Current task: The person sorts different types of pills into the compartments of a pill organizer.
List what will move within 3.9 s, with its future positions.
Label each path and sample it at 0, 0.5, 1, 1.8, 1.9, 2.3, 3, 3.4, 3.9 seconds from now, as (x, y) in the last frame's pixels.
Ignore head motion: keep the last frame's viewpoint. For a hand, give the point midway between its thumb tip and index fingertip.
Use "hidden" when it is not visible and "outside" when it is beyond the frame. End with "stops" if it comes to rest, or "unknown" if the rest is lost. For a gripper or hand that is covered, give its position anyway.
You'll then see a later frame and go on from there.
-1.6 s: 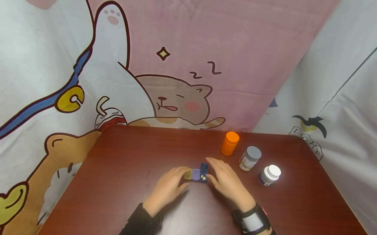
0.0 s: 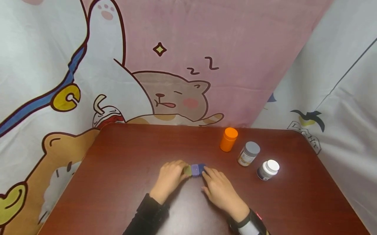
gray pill bottle: (248, 155) (248, 155) (248, 155) (248, 155) (248, 155) (248, 155) (246, 156) (245, 157) (238, 167)
gray bottle cap with orange inside: (252, 148) (252, 148) (252, 148) (252, 148) (252, 148) (252, 148) (251, 147) (250, 147) (242, 159)
left hand: (188, 173) (187, 173) (187, 173) (186, 174) (186, 174) (187, 173) (186, 172) (186, 171) (179, 168)
right hand: (201, 182) (201, 181) (195, 173) (194, 169) (194, 165) (194, 157) (233, 148) (247, 149) (238, 160)

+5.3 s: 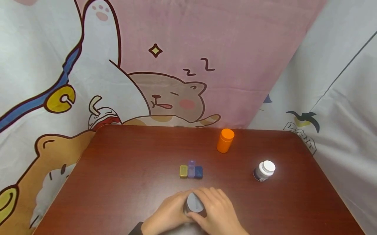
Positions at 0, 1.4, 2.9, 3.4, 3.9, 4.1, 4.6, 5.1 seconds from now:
right hand: (190, 205) (193, 207) (195, 206) (195, 206) (203, 202) (205, 205) (198, 208) (192, 208)

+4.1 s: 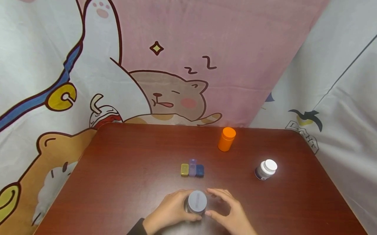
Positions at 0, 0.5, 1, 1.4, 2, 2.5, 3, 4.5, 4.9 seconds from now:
right hand: (206, 204) (199, 207) (193, 207) (194, 207) (203, 202) (204, 209) (194, 205) (202, 205) (201, 210)

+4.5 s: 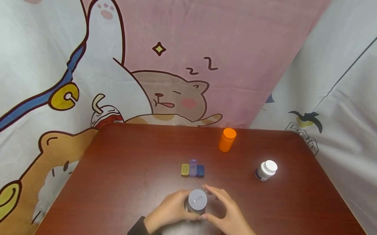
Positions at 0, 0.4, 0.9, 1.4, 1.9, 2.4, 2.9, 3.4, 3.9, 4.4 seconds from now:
gray bottle cap with orange inside: (198, 199) (198, 199) (199, 199) (199, 199) (202, 194) (217, 192) (244, 199) (250, 205) (254, 206) (254, 202)
left hand: (201, 209) (202, 209) (199, 209) (200, 210) (201, 211) (201, 209) (200, 208) (200, 208) (201, 208) (193, 207)
right hand: (203, 204) (202, 209) (194, 204) (193, 203) (197, 198) (210, 195) (239, 202) (251, 216) (254, 213) (222, 209)

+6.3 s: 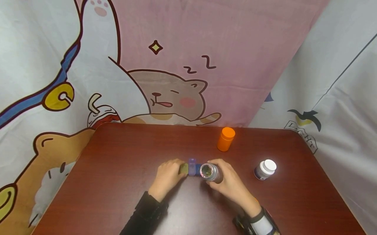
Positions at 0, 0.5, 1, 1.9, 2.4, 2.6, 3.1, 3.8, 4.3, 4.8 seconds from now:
gray pill bottle: (212, 173) (203, 167) (202, 165) (199, 165) (198, 165) (198, 165) (197, 166) (200, 166) (201, 166) (202, 172)
right hand: (207, 176) (201, 166) (202, 166) (200, 165) (199, 163) (199, 163) (198, 163) (202, 164) (203, 166) (202, 173)

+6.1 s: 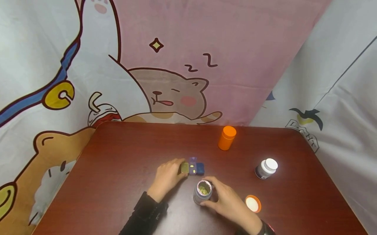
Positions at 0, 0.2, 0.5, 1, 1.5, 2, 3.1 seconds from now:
gray bottle cap with orange inside: (253, 204) (253, 204) (253, 204) (252, 203) (251, 202) (253, 202) (219, 180)
left hand: (184, 169) (179, 169) (187, 190) (205, 196) stops
right hand: (201, 195) (201, 193) (204, 193) (228, 196) (247, 205) (252, 204) (221, 186)

